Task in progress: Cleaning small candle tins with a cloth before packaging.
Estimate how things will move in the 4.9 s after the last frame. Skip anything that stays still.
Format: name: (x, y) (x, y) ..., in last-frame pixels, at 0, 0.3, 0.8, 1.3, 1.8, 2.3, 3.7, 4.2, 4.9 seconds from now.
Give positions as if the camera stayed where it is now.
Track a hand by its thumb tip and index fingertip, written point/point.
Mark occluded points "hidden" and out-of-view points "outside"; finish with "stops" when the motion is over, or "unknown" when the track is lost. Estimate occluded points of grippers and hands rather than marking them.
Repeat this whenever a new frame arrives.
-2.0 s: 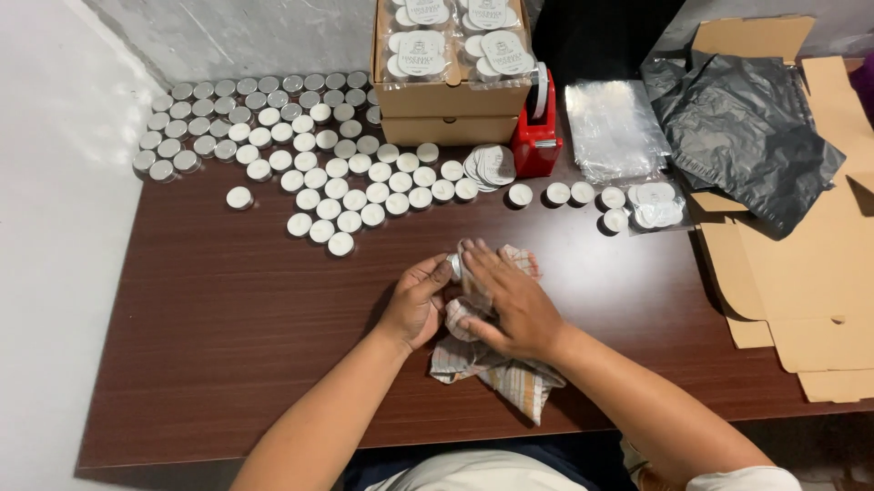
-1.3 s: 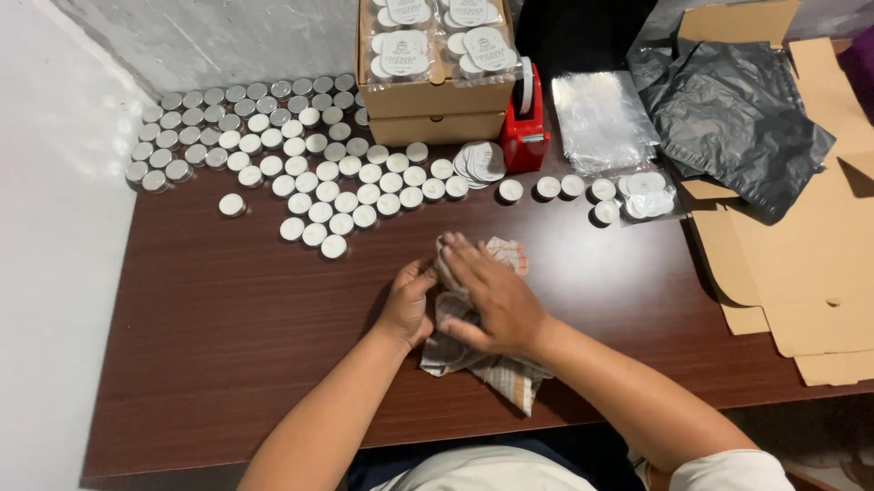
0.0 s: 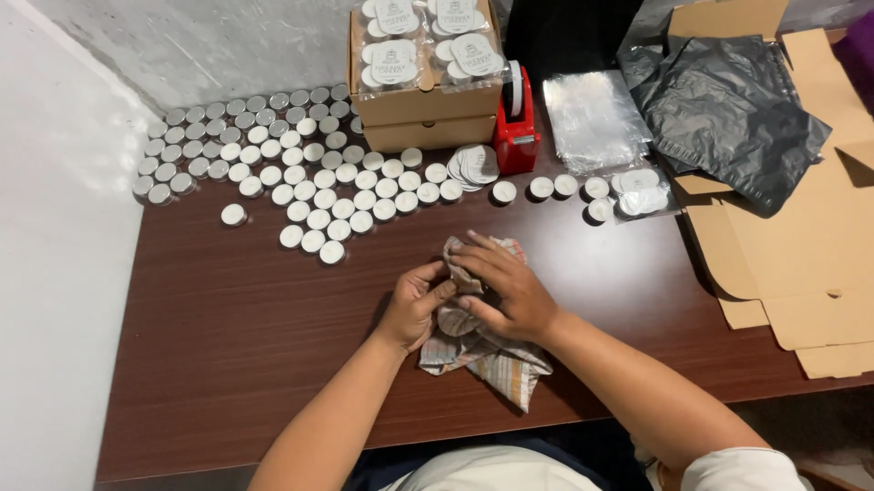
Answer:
small tealight candle tin: (449, 280) (454, 278) (458, 277) (445, 267) (443, 265) (429, 258) (445, 268) (443, 270) (430, 261)
left hand: (463, 278)/(467, 265) (460, 275)/(465, 264) (461, 276)/(462, 267) (446, 267)/(448, 252) (434, 259)/(446, 256) (428, 260)/(430, 241) (446, 269)/(452, 253) (443, 273)/(451, 255) (430, 262)/(438, 246)
right hand: (460, 302)/(452, 259) (464, 275)/(449, 260) (471, 268)/(460, 258) (456, 284)/(442, 248) (446, 299)/(445, 244) (450, 311)/(441, 261) (442, 312)/(442, 242) (444, 314)/(444, 248) (434, 347)/(430, 269)

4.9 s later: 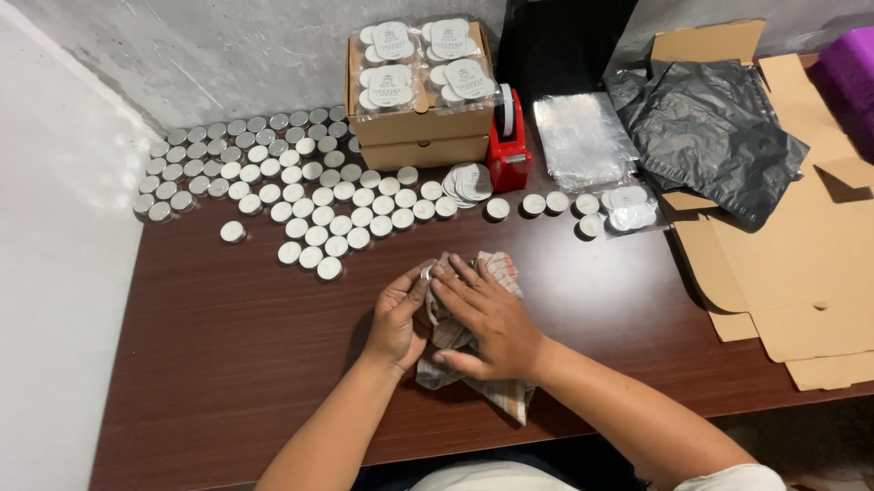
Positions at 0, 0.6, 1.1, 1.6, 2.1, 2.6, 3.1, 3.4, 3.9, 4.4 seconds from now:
small tealight candle tin: (427, 276) (434, 277) (429, 273) (431, 280) (428, 283) (445, 289) (451, 294) stops
left hand: (427, 276)/(436, 260) (436, 278)/(447, 263) (421, 273)/(433, 259) (415, 286)/(432, 263) (413, 286)/(431, 263) (435, 289)/(448, 271) (447, 291)/(456, 281) (447, 290)/(455, 280) (447, 293)/(454, 279) (444, 290)/(450, 274)
right hand: (430, 361)/(427, 283) (441, 349)/(439, 276) (439, 334)/(429, 286) (463, 315)/(464, 271) (500, 268)/(489, 261) (476, 285)/(474, 272) (465, 297)/(456, 287) (473, 282)/(466, 271) (466, 288)/(459, 278) (470, 280)/(464, 273)

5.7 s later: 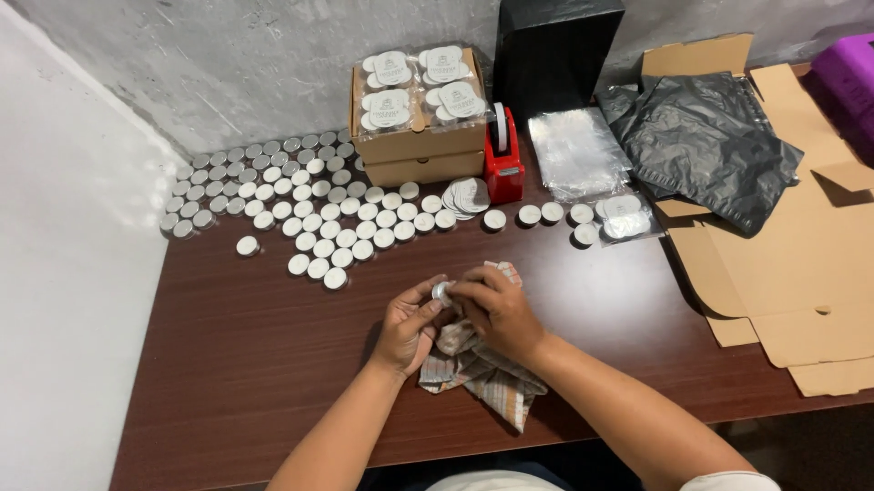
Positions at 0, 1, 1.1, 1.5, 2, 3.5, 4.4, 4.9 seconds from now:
small tealight candle tin: (442, 293) (439, 302) (438, 299) (437, 308) (435, 310) (436, 306) stops
left hand: (441, 303)/(443, 277) (432, 286)/(455, 287) (426, 283)/(449, 288) (428, 286)/(443, 306) (429, 288)/(447, 307) (431, 291)/(442, 312) (424, 293)/(434, 312) (430, 287)/(439, 309)
right hand: (459, 293)/(450, 288) (455, 295)/(448, 288) (443, 315)/(436, 310) (452, 296)/(444, 292) (452, 310)/(442, 305) (438, 320)/(425, 320) (438, 336)/(427, 327) (430, 319)/(415, 318)

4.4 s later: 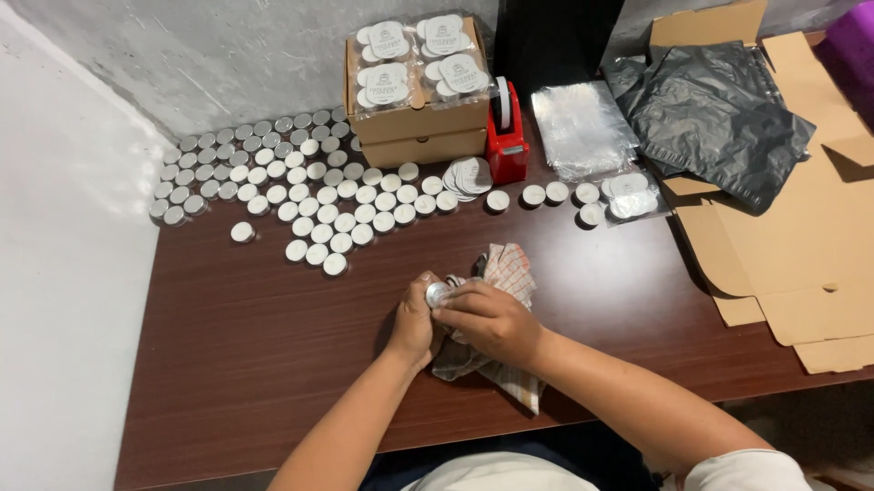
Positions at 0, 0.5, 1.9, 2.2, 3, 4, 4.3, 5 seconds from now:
striped checked cloth: (493, 355) (491, 354) (485, 339) (483, 341) (486, 337) (486, 338) (487, 347) (496, 328)
small tealight candle tin: (437, 293) (434, 291) hidden (420, 300) hidden (432, 297) (431, 292) (534, 226)
left hand: (428, 279)/(439, 298) (435, 273)/(443, 295) (418, 271)/(426, 295) (419, 272)/(435, 293) (418, 276)/(429, 298) (421, 277)/(439, 298) (419, 269)/(443, 286) (454, 287)/(470, 289)
right hand: (445, 324)/(433, 314) (437, 307)/(422, 306) (433, 338)/(421, 308) (433, 338)/(422, 299) (431, 357)/(417, 305) (427, 353)/(422, 275) (449, 316)/(445, 274) (531, 242)/(536, 215)

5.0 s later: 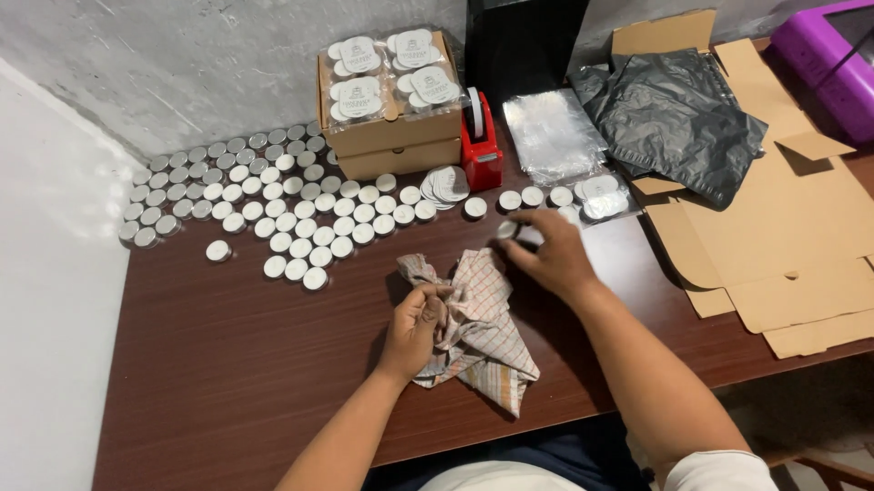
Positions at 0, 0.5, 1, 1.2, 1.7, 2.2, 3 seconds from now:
striped checked cloth: (477, 331) (477, 330) (465, 339) (469, 341) (477, 348) (474, 353) (476, 356)
small tealight candle tin: (508, 229) (532, 222) stops
small tealight candle tin: (315, 278) (315, 278) (314, 275) (322, 282) (403, 289) (433, 292) (430, 299)
left hand: (433, 293)/(450, 294) (463, 307)/(457, 301) (334, 293)/(325, 282) (331, 294)/(326, 290) (398, 301)/(405, 271) (432, 298)/(434, 274) (422, 298)/(431, 280)
right hand: (506, 245)/(510, 218) (523, 229)/(523, 213) (443, 305)/(441, 302) (447, 302)/(462, 301) (457, 286)/(461, 288) (447, 283)/(437, 277) (440, 288)/(427, 288)

